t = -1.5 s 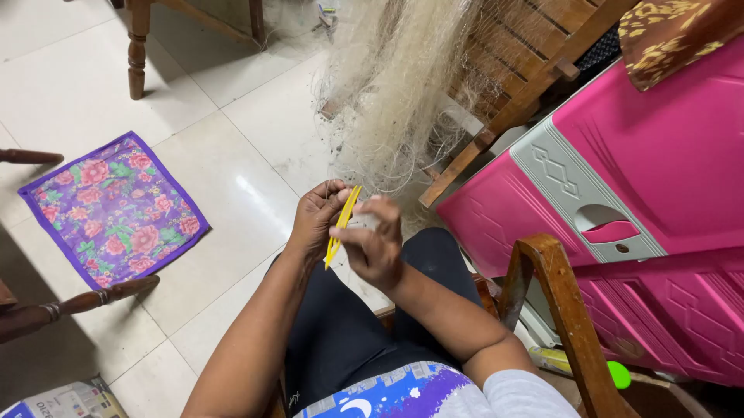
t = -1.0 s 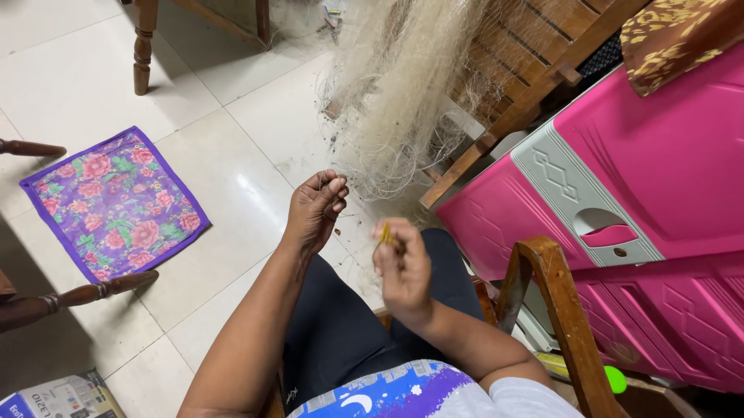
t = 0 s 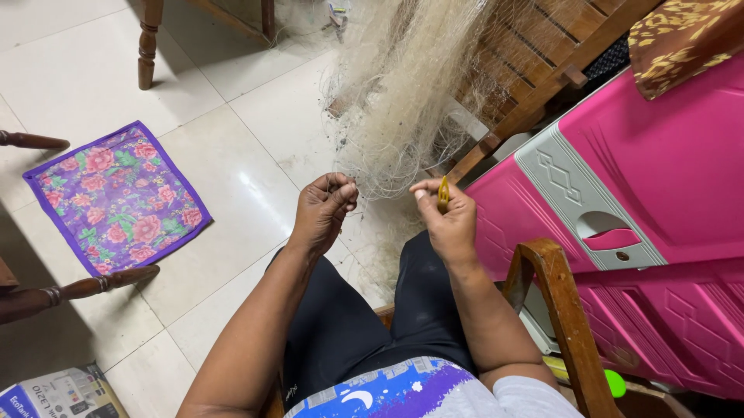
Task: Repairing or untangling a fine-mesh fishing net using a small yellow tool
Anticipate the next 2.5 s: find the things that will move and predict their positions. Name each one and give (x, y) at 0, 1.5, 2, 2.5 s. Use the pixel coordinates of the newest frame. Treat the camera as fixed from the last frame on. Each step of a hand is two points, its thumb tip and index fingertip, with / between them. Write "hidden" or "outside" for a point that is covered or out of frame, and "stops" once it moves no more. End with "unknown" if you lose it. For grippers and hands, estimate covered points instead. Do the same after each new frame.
yellow netting needle: (443, 195) (372, 180) (377, 180) (369, 183)
translucent fine-mesh fishing net: (401, 93) (403, 78) (413, 77) (413, 77)

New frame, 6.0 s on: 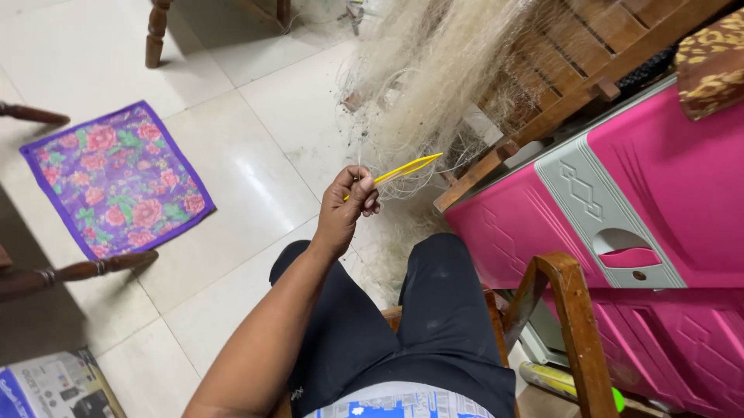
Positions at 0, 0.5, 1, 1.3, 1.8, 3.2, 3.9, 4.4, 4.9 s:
yellow netting needle: (392, 175) (391, 175) (384, 173) (393, 173) (456, 229) (431, 237) (454, 241) (485, 237) (491, 233)
translucent fine-mesh fishing net: (430, 87) (428, 87) (422, 97) (436, 54) (428, 52) (435, 86) (423, 103) stops
left hand: (368, 181)/(369, 179) (368, 182)/(370, 180) (361, 177)/(362, 176) (366, 180)/(369, 179) (368, 181)/(373, 183) (413, 208)/(416, 201) (348, 172)/(349, 171) (334, 174)/(334, 173) (340, 177)/(343, 176)

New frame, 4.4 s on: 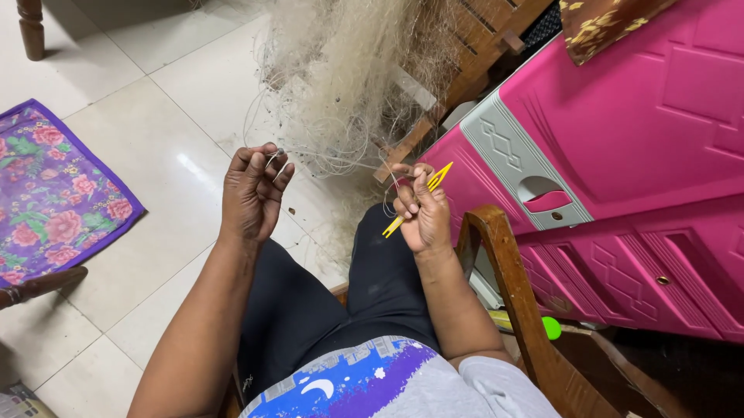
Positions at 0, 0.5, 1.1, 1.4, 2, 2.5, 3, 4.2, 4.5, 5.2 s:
yellow netting needle: (418, 200) (425, 195) (415, 197) (413, 197) (409, 199) (407, 201) (407, 201) (394, 200) (385, 201) (382, 204)
left hand: (259, 154)/(259, 154) (266, 157)/(268, 155) (264, 155)/(272, 151) (288, 160)/(275, 147) (314, 156)/(312, 158) (302, 166)/(305, 164) (320, 165)/(317, 169) (320, 179)/(321, 181) (330, 180)/(332, 169) (317, 178)/(317, 182)
right hand: (422, 173)/(418, 173) (430, 169)/(428, 170) (417, 170)/(414, 172) (413, 171)/(410, 173) (408, 175)/(405, 176) (406, 176)/(403, 177) (405, 176)/(403, 178) (387, 174)/(385, 176) (375, 177)/(372, 181) (361, 179)/(359, 176)

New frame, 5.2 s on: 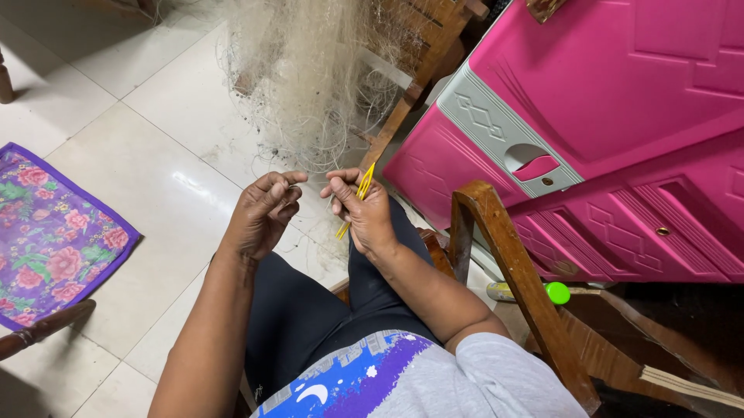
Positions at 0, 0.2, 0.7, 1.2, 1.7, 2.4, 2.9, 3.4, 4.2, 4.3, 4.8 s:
yellow netting needle: (357, 200) (354, 202) (350, 199) (340, 214) (313, 254) (330, 229) (307, 232) (312, 204) (380, 157) (368, 154) (279, 153)
left hand: (285, 184)/(286, 188) (284, 183)/(285, 178) (294, 178)/(297, 178) (280, 176)/(282, 174) (282, 180)/(275, 175) (259, 166)/(253, 163) (268, 172)/(262, 169) (276, 178)/(268, 174) (244, 176)/(236, 172) (244, 177)/(236, 174) (255, 180)/(249, 177)
right hand: (331, 178)/(330, 175) (326, 184)/(330, 175) (314, 196)/(315, 182) (317, 206)/(314, 184) (300, 224)/(278, 215) (334, 196)/(324, 198) (304, 205)/(303, 202) (309, 177)/(305, 159) (411, 145)/(403, 141) (378, 137)/(367, 129) (276, 153)/(275, 145)

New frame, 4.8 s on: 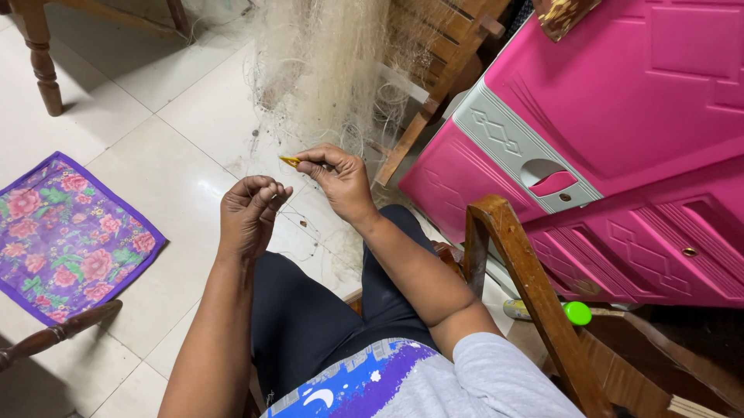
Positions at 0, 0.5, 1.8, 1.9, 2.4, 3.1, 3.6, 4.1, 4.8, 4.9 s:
yellow netting needle: (296, 163) (290, 180) (321, 239) (320, 241) (310, 194) (306, 193) (299, 191) (329, 209) (344, 216) (347, 213)
translucent fine-mesh fishing net: (325, 86) (310, 83) (315, 104) (317, 106) (318, 99) (316, 93) (316, 94) (313, 100) stops
left hand: (273, 188)/(268, 185) (286, 190)/(282, 186) (304, 206)/(295, 195) (306, 211)/(293, 196) (296, 199)/(288, 190) (294, 196)/(288, 188) (296, 191)/(290, 187) (289, 186)/(282, 182) (276, 184)/(267, 180) (275, 185)/(266, 181)
right hand: (294, 163)/(293, 155) (280, 183)/(276, 177) (304, 240)/(296, 226) (306, 239)/(295, 225) (307, 199)/(303, 187) (304, 191)/(300, 187) (293, 203)/(293, 197) (318, 209)/(313, 198) (332, 217)/(322, 210) (335, 216)/(325, 208)

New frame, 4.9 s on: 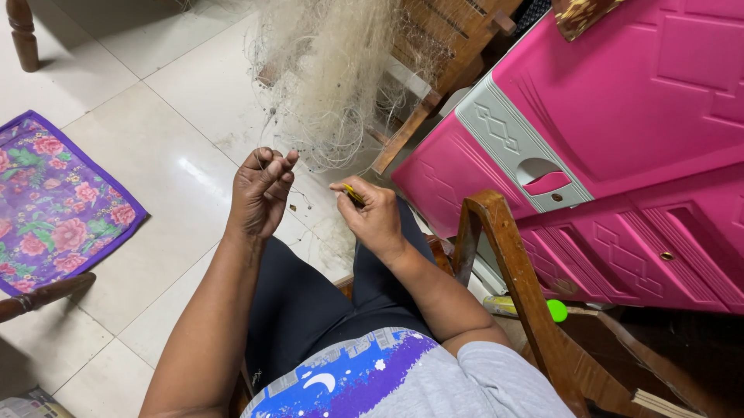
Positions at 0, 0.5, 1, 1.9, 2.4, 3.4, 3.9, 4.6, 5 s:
yellow netting needle: (353, 196) (353, 195) (349, 204) (362, 141) (375, 151) (319, 142) (279, 196) (350, 213) (346, 227)
left hand: (281, 162)/(272, 157) (277, 164)/(266, 156) (305, 170)/(289, 168) (287, 157)/(286, 160) (292, 157)/(289, 156) (278, 152)/(281, 155) (286, 152)/(285, 156) (286, 153)/(287, 155) (325, 186)/(318, 177)
right hand: (340, 198)/(332, 189) (341, 200)/(333, 193) (326, 209)/(318, 205) (330, 146)/(328, 150) (343, 171)/(332, 174) (304, 153)/(294, 150) (257, 227)/(255, 220) (323, 209)/(321, 199) (324, 223)/(315, 212)

